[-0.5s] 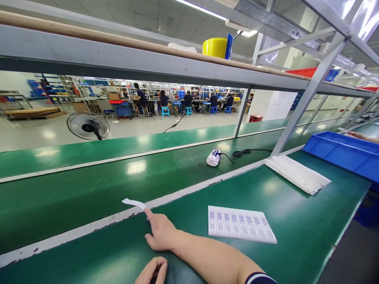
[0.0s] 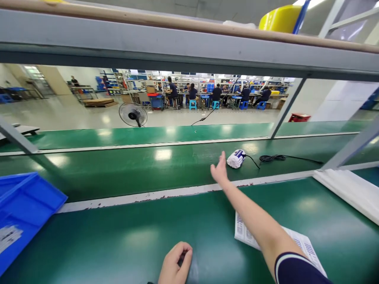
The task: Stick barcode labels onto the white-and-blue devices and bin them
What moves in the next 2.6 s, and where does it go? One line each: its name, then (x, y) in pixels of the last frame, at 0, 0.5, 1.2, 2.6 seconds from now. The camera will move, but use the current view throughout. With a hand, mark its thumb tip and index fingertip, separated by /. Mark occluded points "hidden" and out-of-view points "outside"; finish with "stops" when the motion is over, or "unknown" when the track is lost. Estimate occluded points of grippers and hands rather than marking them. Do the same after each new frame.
white-and-blue device with black cord: (236, 159) (216, 176) (138, 244) outside
barcode label: hidden hidden (112, 173) outside
left hand: (191, 249)/(191, 258) (192, 252)/(194, 257) (110, 282)/(162, 258) outside

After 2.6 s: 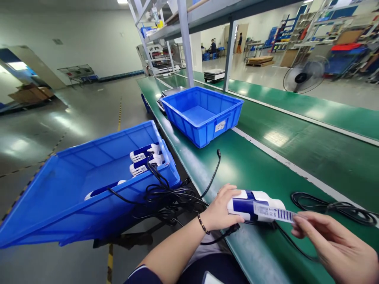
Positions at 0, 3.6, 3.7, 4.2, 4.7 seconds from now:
barcode label: (274, 213) (254, 209) (255, 210) (250, 210) (253, 219)
left hand: (244, 226)/(240, 195) (242, 213)/(241, 193) (242, 215)/(240, 193) (240, 224)/(237, 197) (244, 232)/(239, 204)
right hand: (297, 220)/(297, 217) (206, 216)/(208, 192) (205, 215)/(208, 186) (292, 206)/(288, 201) (278, 226)/(274, 213)

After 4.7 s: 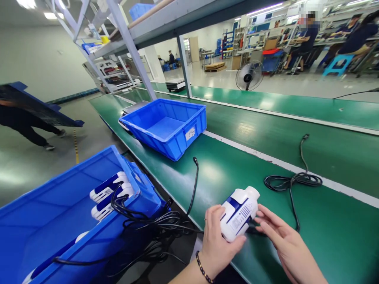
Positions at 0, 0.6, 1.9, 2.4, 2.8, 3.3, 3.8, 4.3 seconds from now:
white-and-blue device with black cord: (239, 213) (245, 221) (243, 208) (241, 208) (241, 208) (241, 204) stops
barcode label: (240, 219) (252, 227) hidden (261, 225) (254, 229) (245, 216) (245, 215) (243, 213)
left hand: (236, 237)/(225, 209) (240, 245)/(234, 212) (233, 232)/(228, 198) (237, 234)/(237, 239) (238, 232)/(236, 238) (229, 222)/(226, 235) (229, 222)/(223, 234) (226, 217)/(224, 232)
right hand: (262, 219)/(257, 205) (269, 215)/(261, 214) unknown

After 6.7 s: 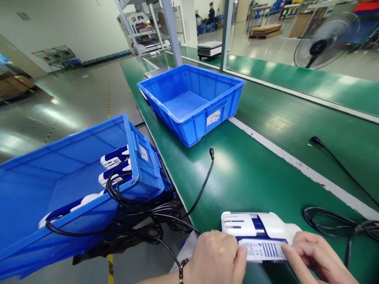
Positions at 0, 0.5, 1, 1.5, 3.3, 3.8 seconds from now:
barcode label: (263, 250) (263, 249) (261, 249) (259, 250) (263, 236) (257, 235)

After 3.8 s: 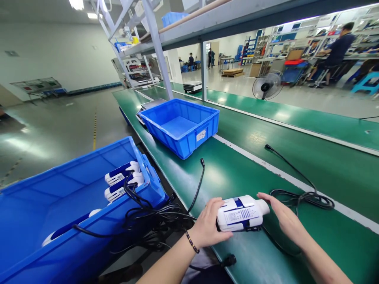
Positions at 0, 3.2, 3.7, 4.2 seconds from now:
sheet of barcode labels: hidden outside outside (360, 256)
barcode label: hidden outside outside (298, 214)
right hand: (270, 199)/(258, 194) (245, 235)/(236, 219) outside (318, 243)/(321, 218)

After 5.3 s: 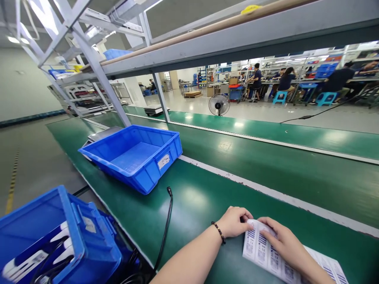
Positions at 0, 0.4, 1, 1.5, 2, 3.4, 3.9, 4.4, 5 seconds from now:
sheet of barcode labels: (287, 260) (273, 255) (292, 250) (296, 259) (284, 257) hidden hidden (287, 278) outside
barcode label: (250, 239) (245, 238) (249, 233) (249, 232) (306, 222) (311, 181) (311, 180) (315, 180) (315, 180)
left hand: (254, 230)/(253, 223) (253, 225)/(250, 225) (249, 220)/(249, 222) (245, 216)/(245, 212) (243, 215)/(244, 216) unknown
right hand: (261, 227)/(256, 224) (257, 227)/(252, 218) (252, 216)/(247, 215) (251, 219)/(247, 222) (296, 221)/(284, 218) (297, 204)/(303, 188) (297, 204)/(303, 188) (298, 203)/(306, 188) (302, 206)/(312, 190)

